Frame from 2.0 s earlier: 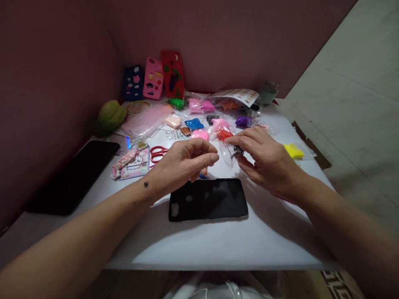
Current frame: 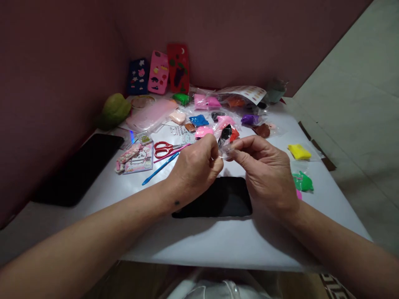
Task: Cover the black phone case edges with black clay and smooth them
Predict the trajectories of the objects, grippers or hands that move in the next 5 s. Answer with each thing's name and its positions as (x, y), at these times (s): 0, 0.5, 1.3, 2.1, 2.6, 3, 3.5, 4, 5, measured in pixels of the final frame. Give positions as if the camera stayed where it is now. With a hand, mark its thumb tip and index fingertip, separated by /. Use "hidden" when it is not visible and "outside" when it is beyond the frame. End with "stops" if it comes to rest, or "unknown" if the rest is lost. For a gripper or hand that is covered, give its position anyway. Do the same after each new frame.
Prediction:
clear bag of black clay: (226, 139) (227, 141) (227, 145) (227, 156) (231, 159) (230, 160) (227, 160) (234, 167) (231, 157)
left hand: (213, 157)/(214, 161) (216, 151)/(222, 156) (231, 152)/(225, 168) (220, 151)/(217, 164) (222, 152)/(225, 162) (230, 155)/(229, 163) (229, 153)/(225, 163) (237, 153)/(228, 167) (225, 135)/(230, 149)
right hand: (228, 150)/(229, 152) (227, 150)/(233, 151) (233, 149)/(223, 138) (226, 150)/(227, 157) (231, 154)/(237, 160) (236, 157)/(239, 163) (238, 152)/(235, 160) (249, 167)/(254, 169) (239, 157)/(246, 166)

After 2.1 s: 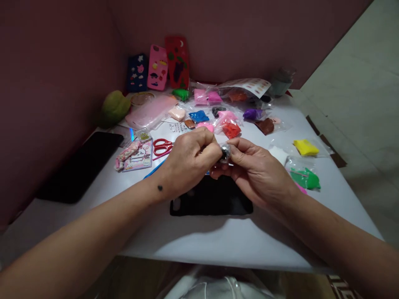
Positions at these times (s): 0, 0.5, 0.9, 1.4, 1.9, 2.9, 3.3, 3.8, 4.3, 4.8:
clear bag of black clay: (225, 153) (229, 156) (228, 158) (225, 157) (231, 165) (229, 155) (233, 151) (235, 145) (229, 157) (233, 149)
small lump of black clay: hidden hidden hidden hidden hidden (215, 158) (216, 151) (216, 143) (214, 156) (218, 152)
left hand: (218, 147)/(215, 161) (220, 149)/(222, 158) (228, 152)/(227, 159) (227, 149)/(223, 159) (235, 149)/(226, 164) (222, 130)/(229, 145) (233, 162)/(228, 153) (230, 150)/(228, 142) (232, 163)/(230, 154) (236, 165)/(225, 150)
right hand: (224, 146)/(226, 154) (230, 151)/(236, 156) (235, 153)/(237, 160) (236, 148)/(233, 156) (247, 164)/(253, 166) (238, 153)/(245, 163) (235, 153)/(239, 162) (239, 142)/(242, 149) (230, 152)/(231, 158) (232, 152)/(232, 152)

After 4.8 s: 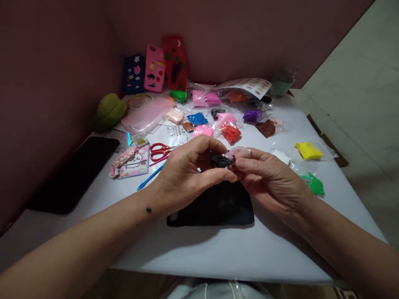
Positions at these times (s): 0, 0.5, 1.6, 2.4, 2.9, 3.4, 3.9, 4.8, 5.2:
clear bag of black clay: (234, 158) (235, 158) (233, 161) (232, 160) (231, 159) (231, 159) (231, 160) (229, 168) (228, 171)
small lump of black clay: (218, 160) (212, 157) hidden (209, 163) hidden hidden hidden hidden hidden
left hand: (236, 174)/(225, 158) (228, 165)/(230, 162) (228, 166)/(224, 163) (234, 168)/(222, 163) (223, 157)/(228, 159) (230, 160)/(227, 162) (219, 153)/(224, 158) (227, 174)/(224, 165) (228, 174)/(226, 167)
right hand: (232, 161)/(233, 161) (234, 159)/(230, 169) (231, 162)/(231, 162) (230, 156)/(231, 164) (231, 154)/(232, 162) (233, 152)/(234, 160) (236, 149)/(240, 157) (229, 169)/(244, 167) (230, 170)/(236, 167)

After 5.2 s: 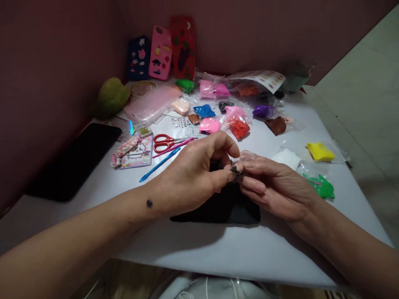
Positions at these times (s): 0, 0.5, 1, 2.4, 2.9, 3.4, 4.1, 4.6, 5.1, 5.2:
clear bag of black clay: (239, 169) (242, 160) (243, 159) (248, 158) (247, 162) (245, 160) (243, 149) (243, 143) stops
small lump of black clay: hidden (214, 157) (214, 160) (224, 153) (215, 150) (214, 151) (213, 152) (213, 153) hidden hidden
left hand: (239, 171)/(237, 163) (239, 163)/(231, 160) (241, 167)/(235, 159) (243, 164)/(244, 158) (243, 156)/(235, 156) (241, 159)/(237, 160) (231, 143)/(233, 151) (224, 142)/(229, 147) (224, 135)/(221, 145) (224, 140)/(221, 143)
right hand: (241, 167)/(247, 164) (240, 161)/(251, 159) (240, 160)/(253, 162) (248, 162)/(260, 161) (254, 161)/(265, 158) (248, 159)/(262, 159) (255, 143)/(258, 143) (255, 142)/(252, 134) stops

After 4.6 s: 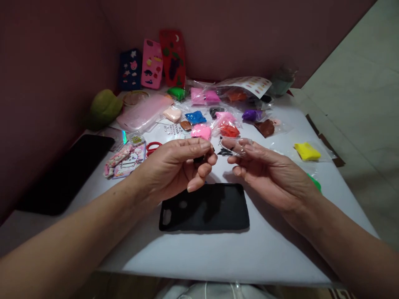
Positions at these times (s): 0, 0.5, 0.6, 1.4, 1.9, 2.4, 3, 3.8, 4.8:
clear bag of black clay: (229, 149) (231, 147) (231, 147) (227, 154) (223, 161) (226, 159) (229, 149) (224, 151) (223, 153)
small lump of black clay: (200, 159) hidden hidden hidden (194, 151) (195, 148) (197, 145) (209, 148) (202, 147)
left hand: (211, 149)/(214, 153) (210, 142)/(207, 152) (211, 147)/(207, 150) (212, 147)/(208, 151) (219, 153)/(213, 156) (216, 149)/(214, 157) (204, 153)/(213, 146) (209, 152)/(218, 143) (205, 142)/(200, 145)
right hand: (239, 147)/(236, 140) (240, 147)/(241, 140) (241, 147)/(239, 140) (240, 150)/(236, 146) (233, 158)/(227, 153) (233, 158)/(236, 155) (237, 148)/(234, 142) (233, 154)/(226, 153) (231, 159)/(229, 153)

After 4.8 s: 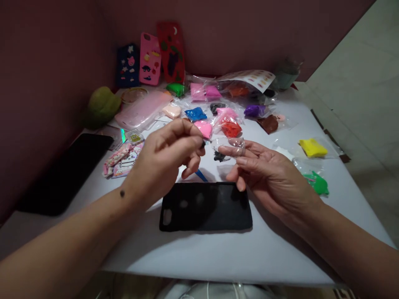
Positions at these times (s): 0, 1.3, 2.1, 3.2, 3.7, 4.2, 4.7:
clear bag of black clay: (224, 150) (228, 159) (229, 165) (231, 162) (231, 162) (235, 163) (233, 166)
small lump of black clay: (202, 145) hidden hidden hidden (215, 156) (204, 140) (210, 150)
left hand: (205, 139)/(200, 143) (223, 150)/(211, 159) (214, 157)/(210, 164) (217, 140)/(208, 149) (219, 157)/(229, 155) (212, 145)/(218, 136) (224, 164)/(248, 171)
right hand: (233, 157)/(230, 150) (229, 163)/(240, 161) (229, 164)/(242, 159) (233, 167)/(237, 156) (235, 170)/(248, 162) (241, 172)/(253, 164) (236, 169)/(249, 163)

